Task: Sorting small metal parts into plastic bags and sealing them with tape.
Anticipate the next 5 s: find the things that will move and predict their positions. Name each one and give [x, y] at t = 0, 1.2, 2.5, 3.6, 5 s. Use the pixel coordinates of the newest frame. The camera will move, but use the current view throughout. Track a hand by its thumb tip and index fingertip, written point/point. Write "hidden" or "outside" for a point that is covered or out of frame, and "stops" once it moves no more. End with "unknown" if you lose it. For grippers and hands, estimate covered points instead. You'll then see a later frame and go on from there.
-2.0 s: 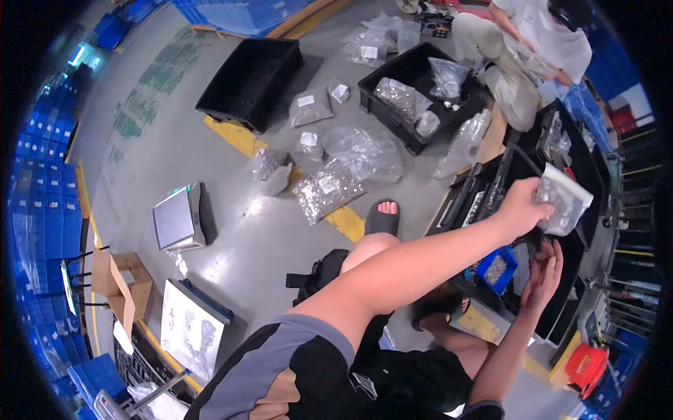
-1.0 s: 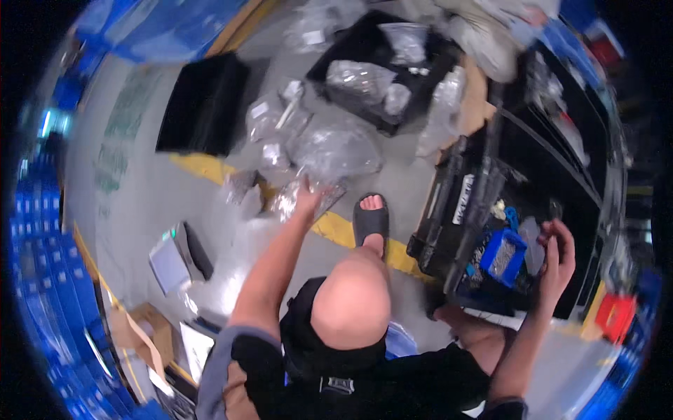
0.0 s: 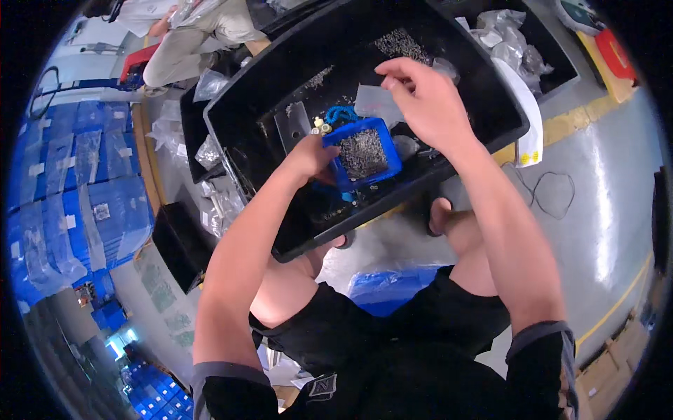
small blue bin of screws: [362, 154] [306, 138] [313, 121] [427, 2] [383, 45]
translucent rectangular plastic box: [376, 104] [376, 104] [376, 104] [376, 104] [273, 107]
left hand: [337, 150]/[336, 151] [271, 153]/[279, 133] [301, 179]/[263, 117] [268, 129]/[267, 119] [272, 148]/[243, 118]
right hand: [390, 85]/[385, 71] [351, 109]/[345, 94] [380, 78]/[361, 83] [488, 26]/[467, 18] [423, 50]/[413, 46]

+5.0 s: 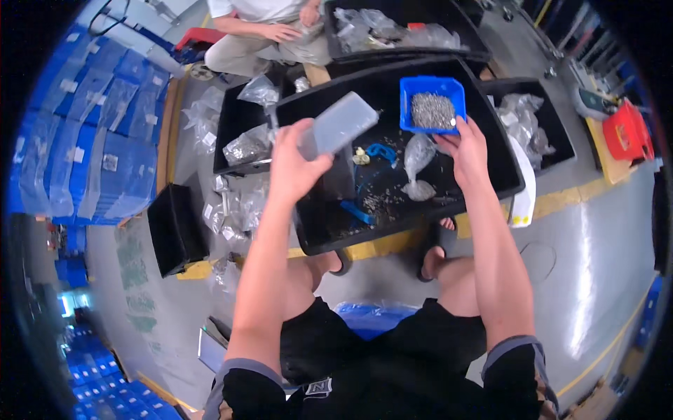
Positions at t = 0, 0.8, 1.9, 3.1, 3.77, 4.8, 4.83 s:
small blue bin of screws: [432, 106] [419, 154] stops
translucent rectangular plastic box: [339, 125] [354, 127] [362, 159] [351, 171] stops
red tape dispenser with yellowish roll: hidden hidden [490, 300] [320, 124] [356, 129] [406, 118] [397, 120]
strip of clear tape: hidden hidden hidden hidden [296, 126] [260, 117] [256, 125]
left hand: [325, 157]/[310, 124] [351, 152]/[333, 117] [355, 192]/[339, 153] [278, 118]/[291, 120] [274, 116]/[281, 119] [235, 113]/[230, 117] [231, 117]/[225, 120]
right hand: [459, 117]/[451, 112] [427, 157]/[425, 148] [486, 306]/[490, 302] [351, 140]/[303, 112] [398, 155]/[334, 126] [420, 132]/[401, 108] [416, 136]/[397, 109]

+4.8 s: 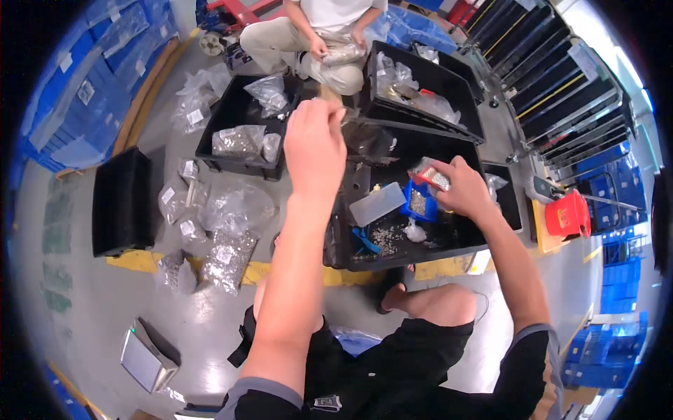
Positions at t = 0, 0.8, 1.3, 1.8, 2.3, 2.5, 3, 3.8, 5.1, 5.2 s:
red tape dispenser with yellowish roll: [432, 175] [441, 194] [455, 199] [440, 193] [460, 196] [499, 207] [509, 209] [506, 206] [499, 206] [499, 205]
left hand: [342, 115]/[336, 115] [328, 58]/[323, 55] [326, 64]/[323, 62] [330, 68]/[326, 66] [335, 101]/[334, 98] [335, 94]/[331, 90] [338, 98]/[333, 91] [337, 98]/[331, 89] stops
right hand: [444, 192]/[435, 167] [457, 209]/[444, 180] [471, 210]/[454, 187] [456, 206]/[441, 177] [474, 210]/[462, 186] [514, 220]/[500, 193] [516, 211]/[502, 191] [516, 210]/[500, 192] [509, 213]/[495, 198] [509, 213]/[495, 197]

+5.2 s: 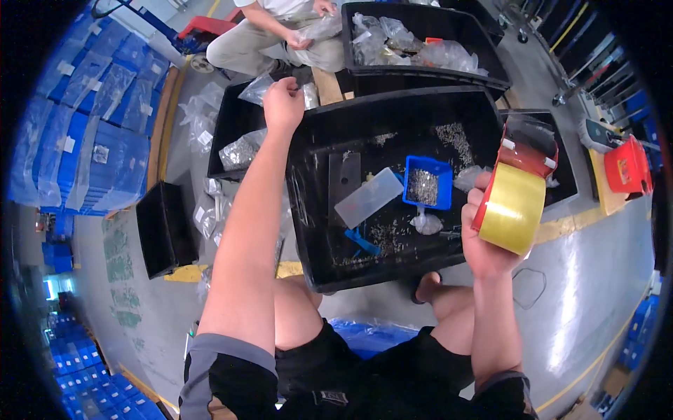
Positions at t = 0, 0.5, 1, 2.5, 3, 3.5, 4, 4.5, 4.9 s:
red tape dispenser with yellowish roll: [515, 193] [513, 193] [508, 191] [502, 191] stops
right hand: [531, 206]/[511, 179] [530, 207]/[504, 177] [532, 213]/[501, 171] [527, 216]/[494, 169] stops

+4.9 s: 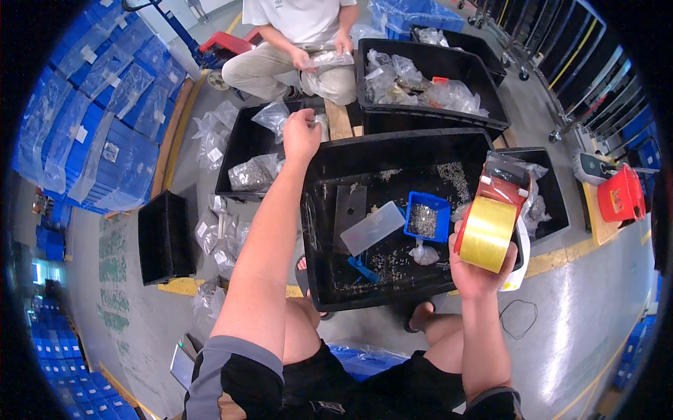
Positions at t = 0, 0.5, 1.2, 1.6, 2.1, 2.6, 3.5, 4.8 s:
red tape dispenser with yellowish roll: [491, 222] [491, 221] [487, 220] [488, 220] [486, 219] [478, 216] [484, 189] [489, 180]
left hand: [316, 124]/[312, 114] [317, 125]/[312, 113] [316, 124]/[311, 113] [317, 124]/[311, 113] [316, 123]/[310, 112] [313, 93]/[307, 90] [307, 65]/[303, 62] [325, 53]/[318, 50]
right hand: [511, 241]/[489, 204] [510, 241]/[488, 204] [504, 240]/[483, 204] [503, 240]/[482, 204] [502, 240]/[481, 204] [499, 234]/[474, 201] [482, 184]/[470, 180] [488, 180]/[475, 163]

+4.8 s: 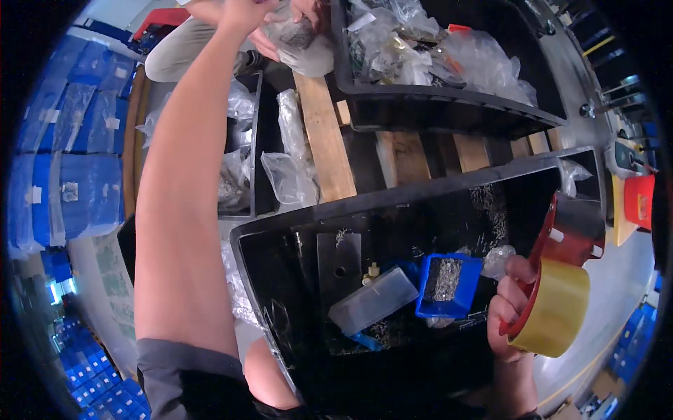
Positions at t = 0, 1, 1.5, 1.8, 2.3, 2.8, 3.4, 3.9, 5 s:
red tape dispenser with yellowish roll: [553, 289] [521, 303] [497, 354] [492, 373] [497, 369] [473, 384] [383, 408] [396, 414] [338, 333]
left hand: [275, 3]/[264, 0] [288, 197]/[291, 177] [374, 390]/[386, 374] [379, 379]/[390, 364] [411, 375]/[424, 359] [391, 372]/[406, 355] [319, 391]/[334, 378] [80, 380]/[88, 365] unknown
right hand: [551, 280]/[543, 248] [548, 323]/[521, 272] [513, 374]/[508, 335] [504, 392]/[503, 358] [508, 387]/[508, 355] [485, 406]/[488, 355] [405, 400]/outside [413, 403]/outside [355, 349]/[353, 316]

